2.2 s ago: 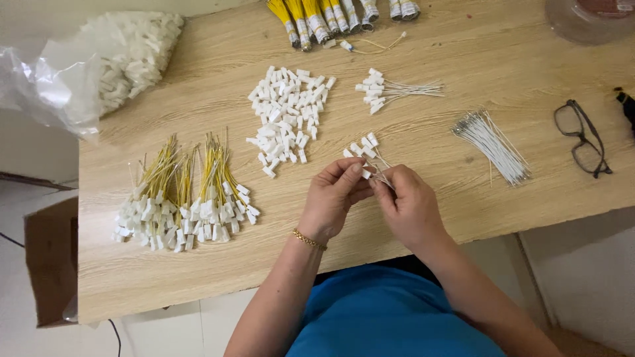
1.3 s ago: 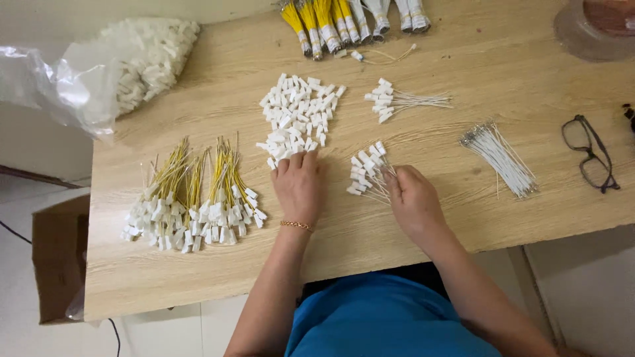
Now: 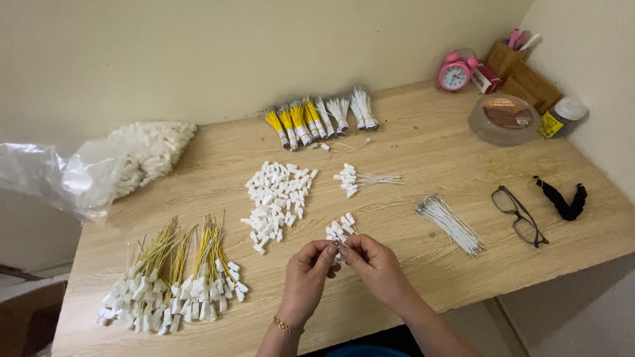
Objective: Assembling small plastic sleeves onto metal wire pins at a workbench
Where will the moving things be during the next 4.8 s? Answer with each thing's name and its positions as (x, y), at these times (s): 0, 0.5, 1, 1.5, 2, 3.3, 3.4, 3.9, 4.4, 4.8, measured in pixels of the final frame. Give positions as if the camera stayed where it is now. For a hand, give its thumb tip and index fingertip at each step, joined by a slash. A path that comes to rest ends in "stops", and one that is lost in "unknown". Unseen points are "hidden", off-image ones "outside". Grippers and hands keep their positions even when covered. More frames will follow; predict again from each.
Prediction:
small bunch of white wires: (342, 244) (355, 244) (362, 249) (363, 255) (373, 252) (348, 253) (348, 251) (360, 239) (352, 244) (355, 243)
left hand: (334, 249)/(337, 248) (339, 249)/(345, 242) (328, 243)/(330, 236) (330, 245)/(332, 240) (335, 242)/(340, 239) (334, 248)/(332, 245) (334, 247)/(331, 243) (287, 230)/(283, 233) (284, 243)/(286, 242) (300, 244)/(300, 239)
right hand: (343, 251)/(343, 252) (351, 249)/(349, 248) (354, 255)/(355, 253) (351, 259)/(357, 260) (362, 253)/(368, 255) (343, 256)/(345, 258) (344, 255)/(347, 256) (358, 240)/(359, 245) (349, 247)/(348, 245) (350, 248)/(351, 247)

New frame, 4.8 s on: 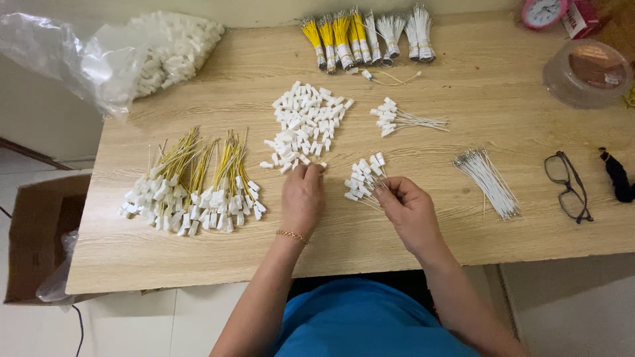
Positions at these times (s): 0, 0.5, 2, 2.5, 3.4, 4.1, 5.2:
small bunch of white wires: (383, 184) (389, 189) (391, 197) (382, 191) (376, 187) (382, 190) (388, 196)
white plastic sleeve: (322, 166) (322, 166) (322, 166) (322, 166) (361, 186) (366, 189) (369, 188)
left hand: (321, 177)/(322, 172) (363, 184)/(365, 180) (363, 180)/(366, 182) (348, 178)/(347, 176) (362, 192)/(363, 179) (361, 188)/(363, 188) (362, 182)/(365, 180)

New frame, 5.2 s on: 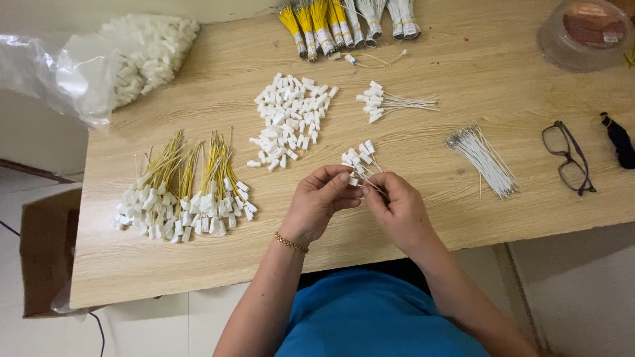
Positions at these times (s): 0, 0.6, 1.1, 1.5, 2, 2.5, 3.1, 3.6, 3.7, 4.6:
small bunch of white wires: (375, 186) (360, 183) (364, 166) (374, 170) (369, 176) (361, 182) (361, 186) (367, 188) (368, 189) hidden
white plastic sleeve: (254, 163) (254, 163) (286, 168) (314, 173) (353, 179) (340, 176) (343, 178) (351, 181) (354, 182) hidden
left hand: (348, 174)/(352, 171) (345, 177)/(346, 173) (257, 162)/(258, 159) (260, 160)/(263, 154) (349, 179)/(352, 169) (339, 175)/(338, 160) (346, 178)/(344, 166) (350, 179)/(348, 170) (352, 180)/(349, 171) (340, 173)/(339, 166)
right hand: (368, 187)/(367, 187) (357, 186)/(358, 188) (366, 171)/(362, 170) (376, 173)/(372, 165) (372, 181)/(368, 177) (359, 184)/(361, 182) (362, 191)/(364, 189) (363, 187)/(364, 186) (362, 190)/(363, 188) (354, 206)/(365, 163)

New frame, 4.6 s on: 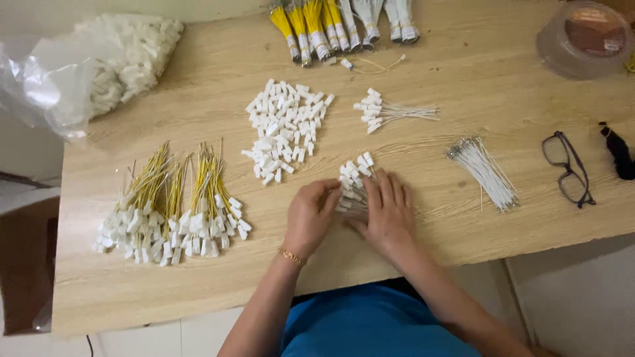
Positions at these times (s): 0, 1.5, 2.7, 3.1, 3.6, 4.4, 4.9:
bunch of white wires with sleeves: (357, 185) (392, 85) stops
bunch of metal-tipped white wires: hidden hidden (492, 145) (517, 141) (460, 162) (363, 197) (374, 191)
left hand: (340, 191)/(339, 183) (325, 201)/(330, 196) (475, 210)/(483, 173) (474, 210)/(486, 174) (424, 190)/(420, 154) (280, 183)/(278, 175) (346, 207)/(343, 194)
right hand: (354, 222)/(366, 178) (477, 162)/(492, 148) (498, 158)/(494, 157) (524, 157)/(517, 157) (414, 210)/(412, 209) (354, 202)/(353, 207) (359, 196)/(360, 200)

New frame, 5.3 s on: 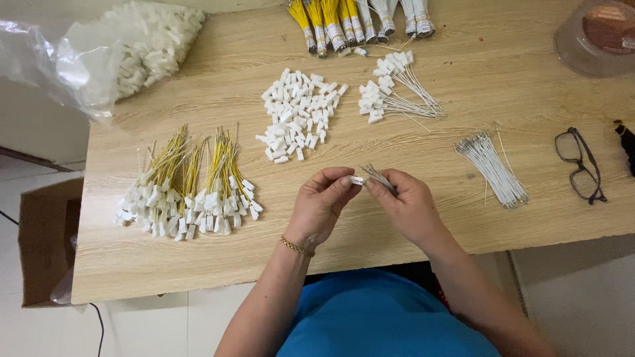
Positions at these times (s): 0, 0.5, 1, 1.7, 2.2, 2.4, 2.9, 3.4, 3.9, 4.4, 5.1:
bunch of metal-tipped white wires: (382, 179) (381, 180) (381, 182) (377, 179) (369, 178) (389, 159) (387, 165) (370, 173) (368, 181) (374, 183) (382, 182)
white plastic sleeve: (356, 179) (339, 178) (350, 177) (371, 175) (351, 175) (342, 177) (346, 185) stops
left hand: (349, 179)/(347, 170) (339, 178)/(338, 168) (339, 180)/(337, 168) (345, 183)/(342, 172) (348, 184)/(345, 180) (345, 180)/(341, 175) (306, 151)/(295, 148) (334, 175)/(338, 163) (349, 180)/(351, 179) (352, 184)/(354, 184) (350, 184)/(354, 176)
right hand: (367, 177)/(369, 189) (368, 181)/(368, 191) (369, 183)/(370, 190) (373, 187)/(371, 188) (365, 187)/(365, 186) (391, 166)/(388, 168) (387, 164)/(384, 174) (370, 175)/(366, 184) (370, 180)/(364, 187) (364, 185)/(364, 187) (367, 185)/(369, 189)

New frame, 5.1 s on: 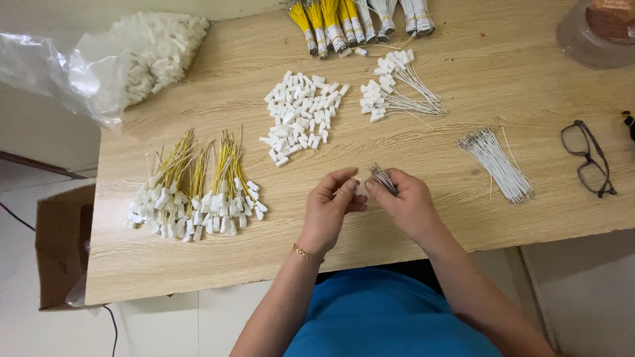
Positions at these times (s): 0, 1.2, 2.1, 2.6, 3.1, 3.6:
bunch of metal-tipped white wires: (384, 179) (379, 180) (418, 154) (400, 161) (375, 171) (376, 181)
white plastic sleeve: (355, 183) (355, 182) (341, 182) (335, 167) stops
single thin white wire: hidden hidden (373, 190) (352, 178) (352, 178) hidden
left hand: (352, 182)/(356, 174) (347, 179)/(350, 170) (346, 184)/(342, 176) (291, 171)/(288, 157) (311, 174)/(311, 169) (360, 180)/(361, 180)
right hand: (369, 183)/(372, 187) (367, 183)/(371, 191) (407, 154)/(399, 164) (398, 164)/(392, 170) (376, 173)/(369, 183) (372, 185)/(368, 190)

